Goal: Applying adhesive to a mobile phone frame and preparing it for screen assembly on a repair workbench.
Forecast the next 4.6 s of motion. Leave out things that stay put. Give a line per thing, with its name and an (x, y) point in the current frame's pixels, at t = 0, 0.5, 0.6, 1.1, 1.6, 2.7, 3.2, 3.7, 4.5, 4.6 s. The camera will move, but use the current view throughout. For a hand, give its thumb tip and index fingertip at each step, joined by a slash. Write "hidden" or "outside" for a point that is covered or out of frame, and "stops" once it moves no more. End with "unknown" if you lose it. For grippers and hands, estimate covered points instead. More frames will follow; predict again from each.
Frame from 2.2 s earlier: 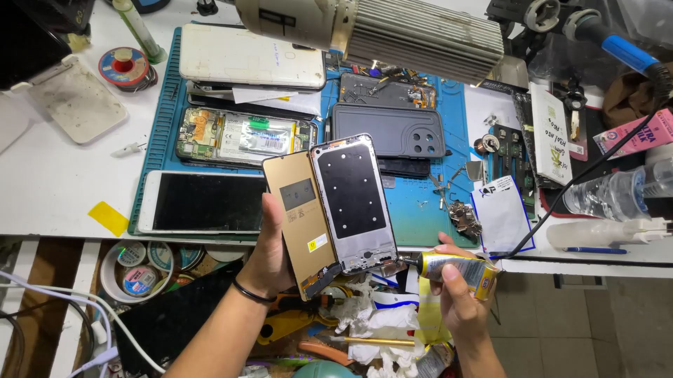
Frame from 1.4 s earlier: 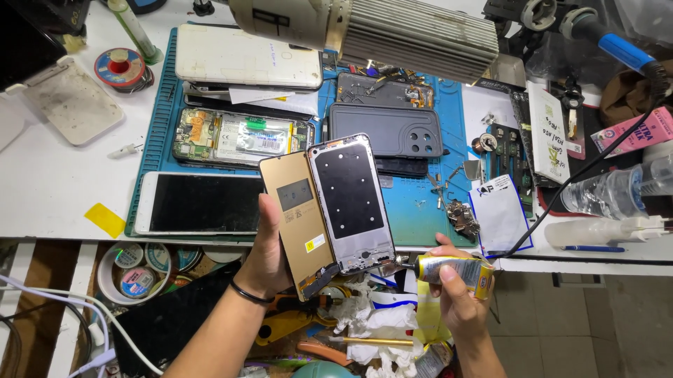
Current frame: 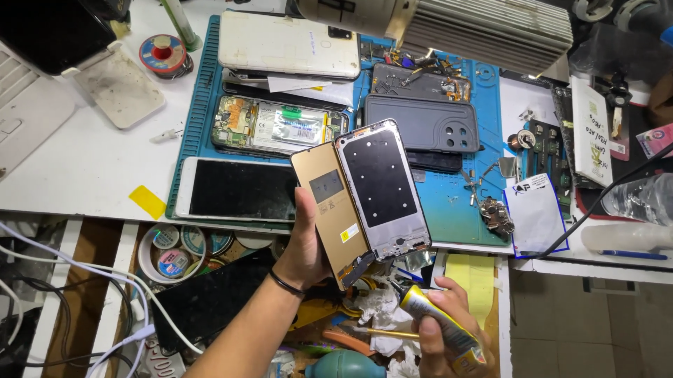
yellow and silver glue tube: (440, 321) (425, 306) (423, 304) stops
right hand: (430, 319)/(431, 295) (414, 304)/(420, 282) (412, 302)/(417, 279) (410, 299)/(414, 279) (411, 298)/(415, 278) (412, 299)/(415, 280) (415, 300)/(419, 279) (412, 302)/(414, 282) stops

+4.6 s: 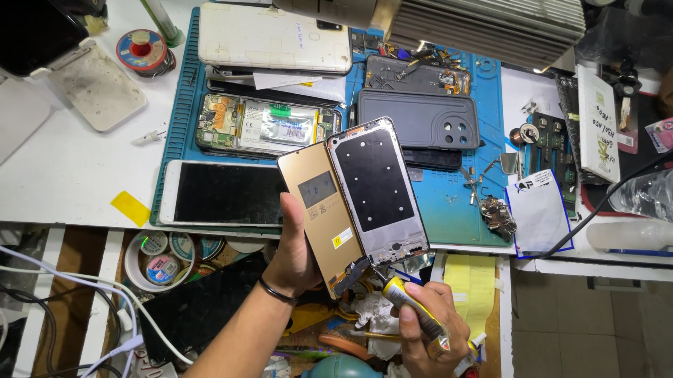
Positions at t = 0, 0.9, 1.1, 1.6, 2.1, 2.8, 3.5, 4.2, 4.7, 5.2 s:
yellow and silver glue tube: (414, 310) (419, 310) (420, 311) (422, 310) (423, 311) (427, 309) (430, 308) (434, 308) (437, 308) (440, 308)
right hand: (405, 308)/(410, 288) (409, 309)/(413, 288) (411, 309)/(414, 288) (413, 309)/(418, 288) (415, 309)/(419, 288) (417, 307)/(422, 288) (420, 308)/(425, 287) (424, 306)/(429, 286) (427, 306)/(432, 285) (431, 305)/(435, 284)

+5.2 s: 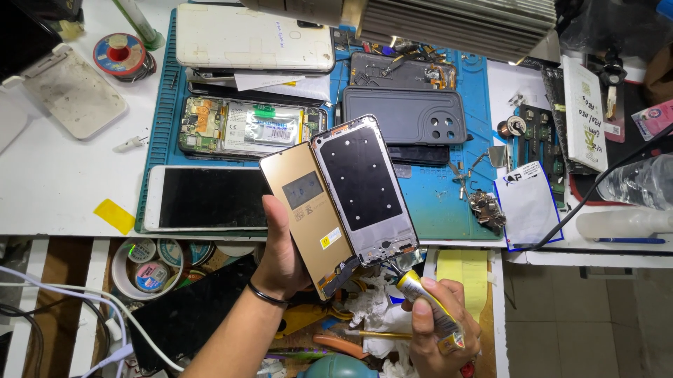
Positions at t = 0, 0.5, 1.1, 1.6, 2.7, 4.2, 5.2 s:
yellow and silver glue tube: (430, 305) (432, 304) (436, 305) (439, 305) (446, 303) (456, 301) (458, 299)
right hand: (421, 302)/(425, 281) (421, 302)/(426, 281) (425, 301)/(430, 282) (428, 301)/(433, 282) (436, 298)/(440, 280) (446, 294)/(453, 276) (447, 292)/(451, 275)

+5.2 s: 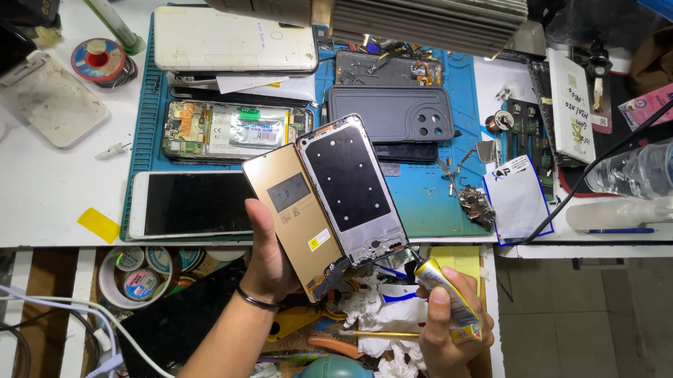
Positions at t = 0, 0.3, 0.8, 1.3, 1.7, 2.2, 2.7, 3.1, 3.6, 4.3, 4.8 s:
yellow and silver glue tube: (448, 296) (445, 297) (442, 298) (420, 321) (397, 349) (409, 318) (395, 310) (392, 305) (391, 302) (395, 309) (395, 309)
left hand: (249, 209)/(316, 168) (249, 210)/(313, 166) (249, 209)/(315, 168) (249, 210)/(314, 170) (240, 198)/(309, 155) (235, 195)/(308, 155) (242, 199)/(309, 160) stops
right hand: (437, 290)/(441, 272) (435, 294)/(440, 275) (431, 296)/(438, 277) (409, 321)/(405, 304) (382, 339)/(381, 326) (399, 319)/(401, 300) (383, 309)/(388, 286) (381, 305)/(387, 283) (381, 301)/(387, 282) (385, 308)/(389, 287) (384, 306)/(390, 286)

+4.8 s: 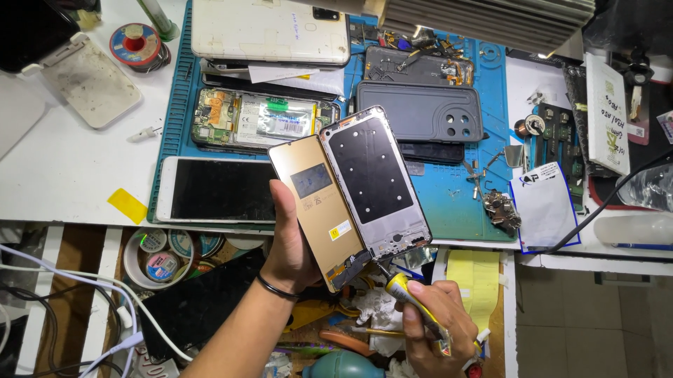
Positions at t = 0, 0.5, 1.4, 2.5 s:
right hand: (405, 305)/(413, 285) (413, 304)/(417, 286) (413, 304)/(423, 290) (419, 306)/(432, 292)

